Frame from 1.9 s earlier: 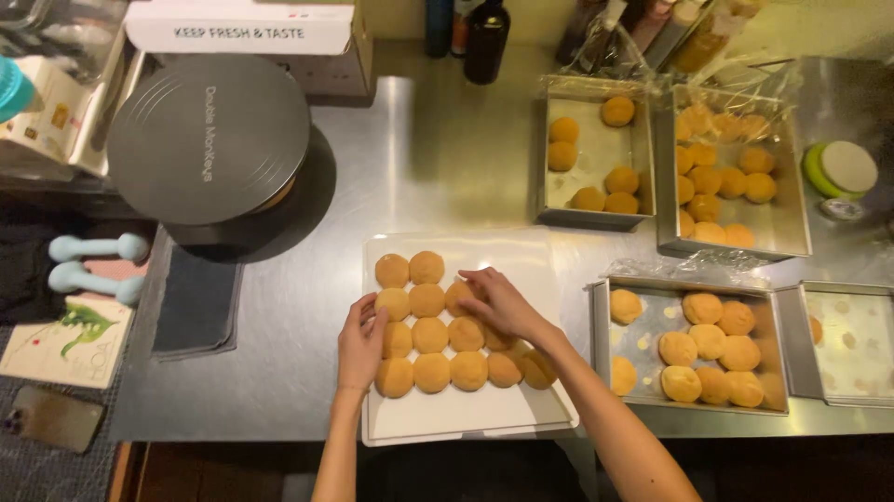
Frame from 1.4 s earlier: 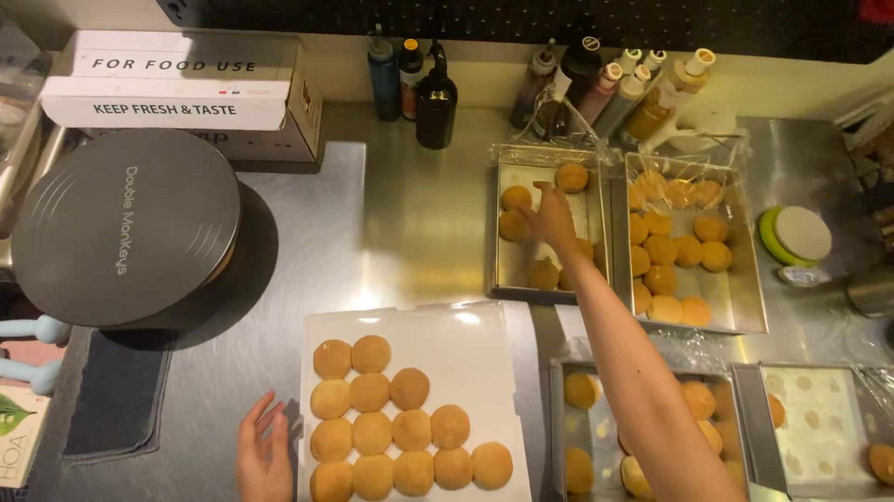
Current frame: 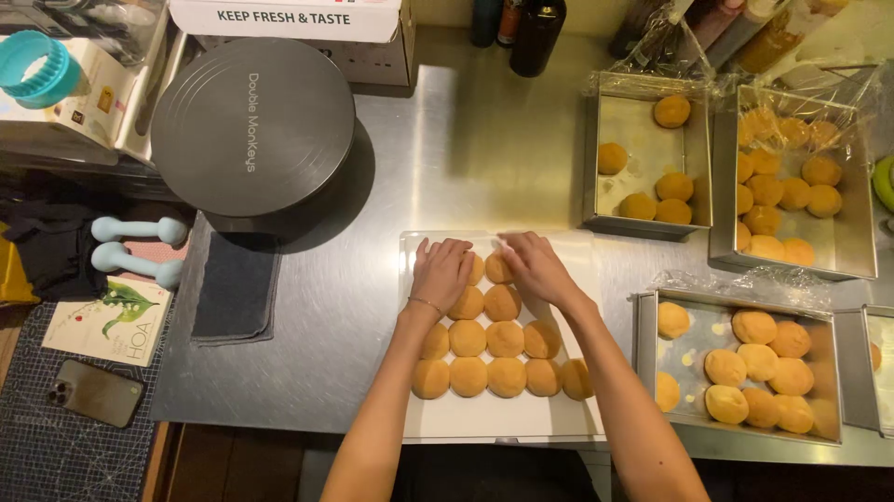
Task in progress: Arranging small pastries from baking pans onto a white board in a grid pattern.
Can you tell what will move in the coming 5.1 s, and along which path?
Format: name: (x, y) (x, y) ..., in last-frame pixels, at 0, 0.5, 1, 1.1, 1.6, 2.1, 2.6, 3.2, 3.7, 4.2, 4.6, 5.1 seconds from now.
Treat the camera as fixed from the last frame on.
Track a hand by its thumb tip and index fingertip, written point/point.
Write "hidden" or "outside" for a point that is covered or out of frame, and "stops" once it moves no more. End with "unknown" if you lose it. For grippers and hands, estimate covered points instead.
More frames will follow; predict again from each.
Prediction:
round golden pastry: (610, 159) (610, 159) (610, 159) (610, 159) (604, 167) (545, 296) stops
round golden pastry: (672, 112) (672, 112) (672, 112) (672, 112) (672, 112) (672, 112) (672, 112) (672, 112) (659, 125) (631, 176) (580, 247) (531, 266)
left hand: (469, 255)/(468, 248) (473, 262)/(469, 249) (412, 291)/(398, 264) (391, 311)/(377, 284) (394, 317)/(380, 295) (419, 329)/(408, 302) (415, 336)/(407, 312) (409, 311)/(400, 291) (407, 285)/(392, 270) (521, 273)/(512, 261) (557, 314)/(534, 290) (498, 313)/(489, 301)
right hand: (510, 244)/(513, 232) (498, 278)/(510, 252) (661, 176)/(663, 164) (639, 176)/(645, 152) (599, 175)/(606, 149) (535, 312)/(544, 279) (554, 287)/(548, 279) (652, 144)/(638, 120) (658, 135)/(641, 122) (617, 191)/(632, 140) (565, 259)/(583, 225) (525, 271)/(538, 244)

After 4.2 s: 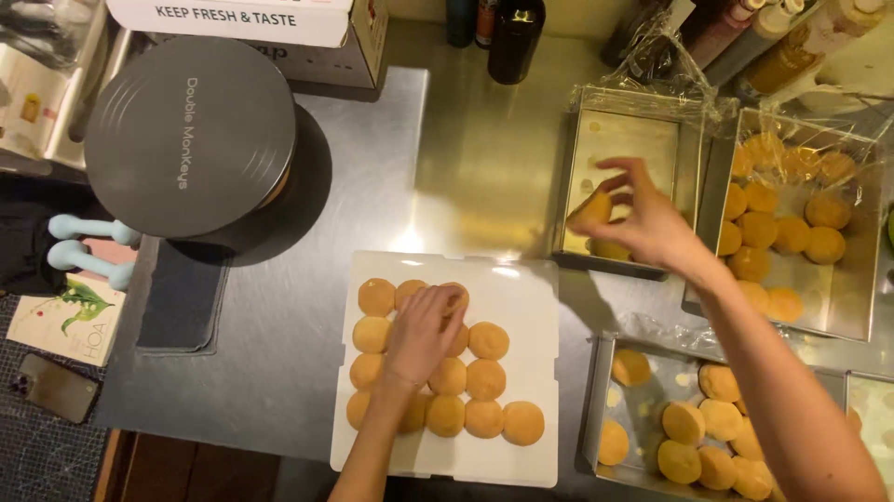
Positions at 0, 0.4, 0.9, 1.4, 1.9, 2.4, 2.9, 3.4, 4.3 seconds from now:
round golden pastry: (591, 213) (533, 285) (486, 296) (489, 300) stops
round golden pastry: (656, 218) (656, 218) (656, 218) (656, 218) (656, 218) (644, 221) (553, 323) (525, 384) (525, 384)
left hand: (465, 311)/(457, 296) (510, 349)/(488, 322) (426, 362)/(419, 346) (365, 365)/(365, 343) (314, 388)/(304, 372) (326, 387)/(319, 370) (344, 382)/(340, 362) (364, 402)/(367, 384) (514, 442)/(532, 415)
right hand: (574, 228)/(598, 168) (517, 297)/(541, 258) (480, 300)/(497, 270) (486, 304)/(495, 274) (687, 202)/(694, 186) (641, 208)/(650, 205) (539, 339)/(555, 300) (550, 356)/(541, 342) (614, 324)/(606, 309)

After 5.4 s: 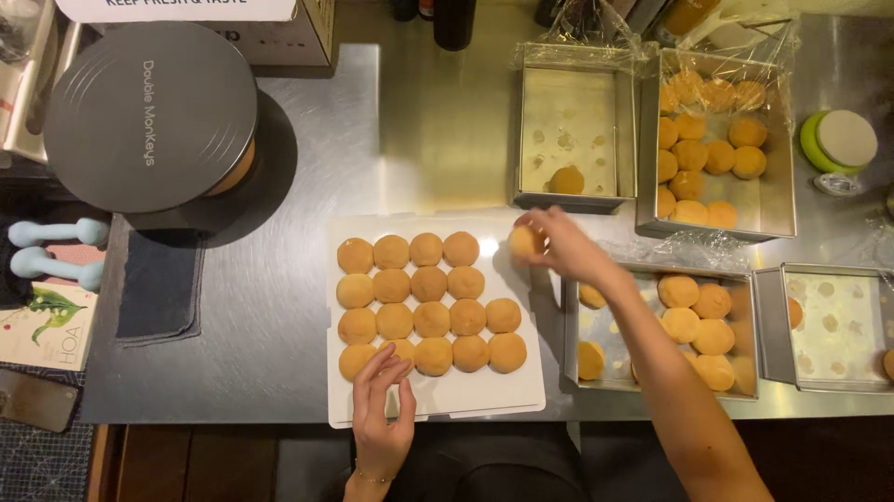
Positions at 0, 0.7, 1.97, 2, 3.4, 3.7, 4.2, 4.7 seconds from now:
round golden pastry: (525, 241) (504, 279) (509, 285) stops
round golden pastry: (793, 314) (793, 314) (793, 314) (793, 314) (645, 250) (513, 237) (501, 239) (509, 243)
left hand: (406, 381)/(405, 362) (366, 388)/(368, 369) (688, 355)/(680, 332) (689, 356)/(679, 334) (453, 392)/(422, 375) (334, 408)/(303, 395) (271, 361)/(246, 345) (273, 352)/(255, 334)
right hand: (519, 260)/(520, 224) (515, 272)/(514, 252) outside outside (666, 251)/(640, 221) (524, 255)/(494, 221) (520, 243)/(520, 223) (529, 235)/(532, 229)

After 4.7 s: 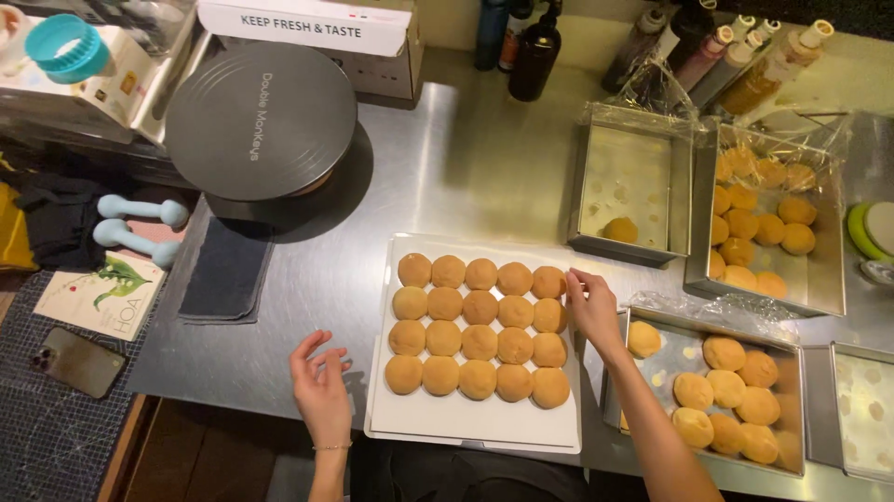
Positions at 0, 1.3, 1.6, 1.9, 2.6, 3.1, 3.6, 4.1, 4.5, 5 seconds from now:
round golden pastry: (479, 308) (479, 308) (486, 293) (481, 259) (443, 246) stops
round golden pastry: (481, 275) (481, 275) (486, 261) (481, 228) (448, 222) stops
round golden pastry: (514, 311) (514, 311) (527, 301) (515, 270) (480, 253) stops
round golden pastry: (514, 279) (514, 279) (524, 269) (512, 239) (480, 227) stops
round golden pastry: (549, 350) (549, 350) (562, 338) (550, 307) (509, 288) stops
round golden pastry: (549, 315) (549, 315) (561, 304) (549, 275) (510, 253) stops
round golden pastry: (549, 282) (537, 256) (552, 264) (546, 238) (511, 229) stops
white square board: (476, 340) (488, 343) (498, 341) (486, 306) (447, 274) stops
left hand: (334, 353)/(320, 335) (415, 448)/(392, 439) (407, 440)/(379, 434) (393, 410)/(366, 393) (159, 341)/(142, 332) outside outside outside (258, 463)/(230, 454) (539, 435)/(528, 410)
right hand: (570, 275)/(571, 271) (576, 420)/(559, 410) (565, 407)/(553, 398) (543, 364)/(537, 356) (380, 310)/(373, 290) (459, 316)/(470, 292) (349, 313)/(343, 293) (466, 358)/(472, 325) (726, 475)/(713, 446) outside

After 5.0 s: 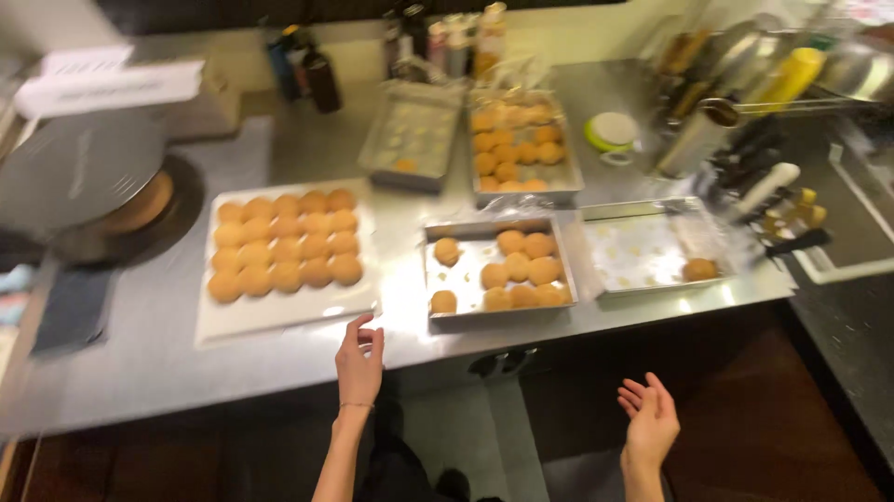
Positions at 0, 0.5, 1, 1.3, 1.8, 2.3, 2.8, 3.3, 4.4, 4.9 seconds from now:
round golden pastry: (404, 166) (404, 166) (401, 186) (427, 163) (557, 205) (546, 180) stops
rectangular metal baking pan: (413, 135) (413, 135) (413, 135) (413, 135) (413, 135) (413, 135) (413, 135) (416, 133) (219, 258) (320, 153)
clear plastic wrap: (423, 84) (423, 84) (423, 84) (423, 84) (423, 84) (423, 84) (423, 84) (420, 89) (116, 199) outside
left hand: (380, 330)/(370, 316) (396, 177)/(390, 170) (415, 201)/(409, 180) (445, 173)/(435, 156) (579, 218)/(562, 183) (362, 204)/(353, 208) (149, 290)/(150, 292) (183, 318)/(183, 315) (124, 205)/(68, 161) outside
right hand: (653, 387)/(648, 373) (633, 343)/(625, 332) (633, 320)/(634, 313) (657, 300)/(658, 291) (660, 263)/(661, 252) (577, 237)/(564, 238) (426, 206)/(421, 214) (452, 172)/(450, 180) (359, 237)/(359, 244) (434, 162)/(436, 156)

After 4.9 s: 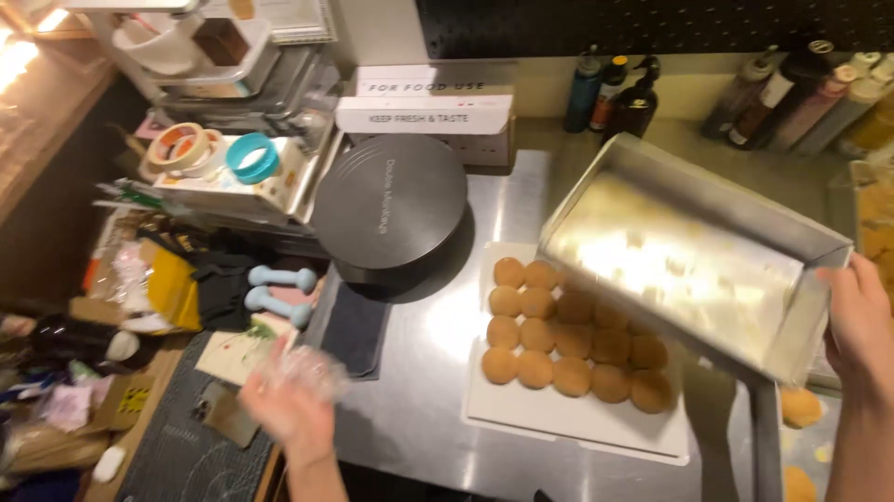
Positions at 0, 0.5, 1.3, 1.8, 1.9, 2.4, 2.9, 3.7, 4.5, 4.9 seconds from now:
white square board: (578, 351) (578, 351) (578, 351) (578, 351) (578, 351) (540, 321) (524, 315) (527, 350) (527, 350) (503, 344)
rectangular metal baking pan: (694, 258) (702, 192) (689, 182) stops
clear plastic wrap: (304, 374) (394, 400) (386, 393) (428, 427) (441, 440) (452, 465) (478, 353) (382, 392) hidden hidden
left hand: (256, 366)/(284, 334) (384, 371)/(391, 351) (365, 309)/(378, 322) (427, 356)/(439, 354) (446, 369)/(449, 361) (454, 392)/(445, 379) (425, 307)/(451, 316) (282, 396)/(327, 370) (505, 369)/(505, 336) (411, 423)/(410, 418)
right hand: (817, 275)/(817, 264) (781, 212)/(782, 208) outside (753, 362)/(790, 335) (711, 366)/(729, 356) (670, 374)/(679, 359) (571, 297)/(568, 296) (541, 216)/(542, 234) (730, 229)/(738, 224) (709, 288)/(693, 284)

